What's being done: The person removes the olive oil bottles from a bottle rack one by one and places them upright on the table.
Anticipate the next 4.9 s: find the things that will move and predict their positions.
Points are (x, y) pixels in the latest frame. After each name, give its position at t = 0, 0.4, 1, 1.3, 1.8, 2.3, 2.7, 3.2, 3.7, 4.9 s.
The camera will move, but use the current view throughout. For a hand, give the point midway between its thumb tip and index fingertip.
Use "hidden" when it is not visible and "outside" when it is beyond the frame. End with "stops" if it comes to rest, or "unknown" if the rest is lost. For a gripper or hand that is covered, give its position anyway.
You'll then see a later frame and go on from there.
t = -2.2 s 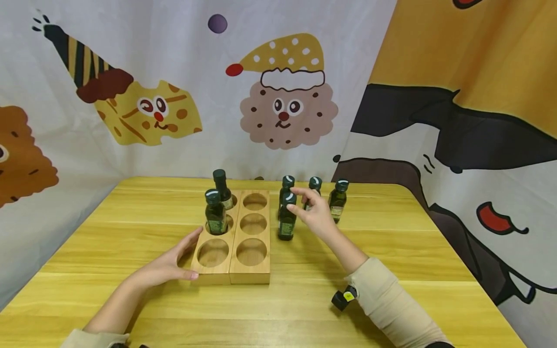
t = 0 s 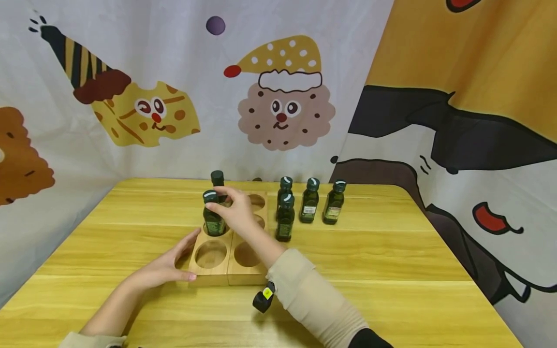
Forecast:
small green olive oil bottle with green label: (213, 216) (213, 215) (214, 212) (217, 208) (224, 203) (234, 207) (249, 208) (271, 211) (292, 211) (318, 201)
right hand: (210, 196) (209, 196) (209, 192) (212, 188) (219, 180) (229, 181) (247, 183) (271, 187) (297, 187) (324, 180)

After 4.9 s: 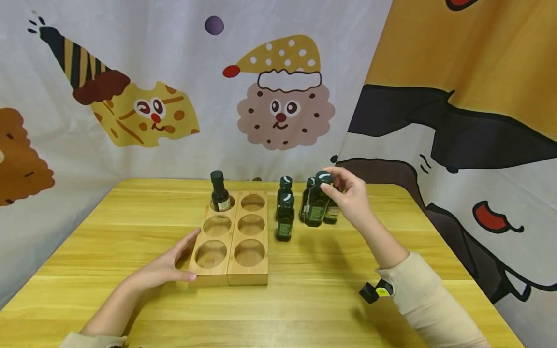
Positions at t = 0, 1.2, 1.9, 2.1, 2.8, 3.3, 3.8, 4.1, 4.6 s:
small green olive oil bottle with green label: (318, 201) (313, 217) (313, 219) stops
right hand: (324, 179) (319, 200) (318, 201) (318, 198) (279, 178) (235, 174) (223, 173) (220, 172) (217, 173)

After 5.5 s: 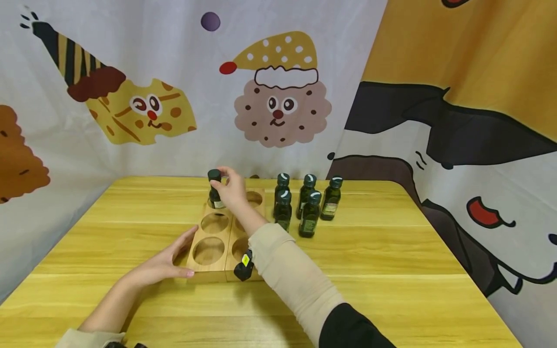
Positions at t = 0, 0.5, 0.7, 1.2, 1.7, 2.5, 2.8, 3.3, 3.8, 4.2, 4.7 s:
dark round olive oil bottle with white label: (217, 191) (218, 185) (220, 181) (223, 175) (228, 173) (257, 171) (274, 168) (306, 165) (333, 167) (344, 172) (345, 186)
right hand: (214, 173) (215, 162) (217, 158) (220, 150) (226, 145) (258, 142) (277, 139) (313, 137) (341, 139) (355, 146) (355, 162)

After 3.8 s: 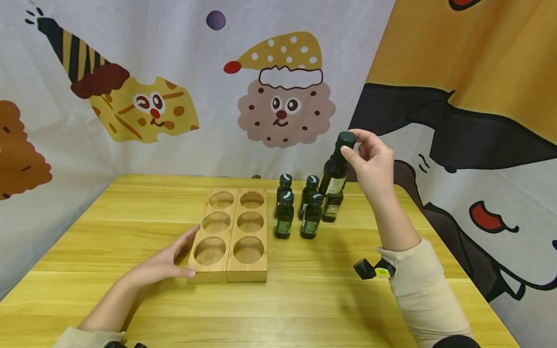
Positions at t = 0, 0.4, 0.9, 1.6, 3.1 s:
dark round olive oil bottle with white label: (338, 168) (348, 174) (348, 188) (344, 207) (338, 220)
right hand: (346, 141) (359, 148) (360, 164) (353, 186) (346, 202)

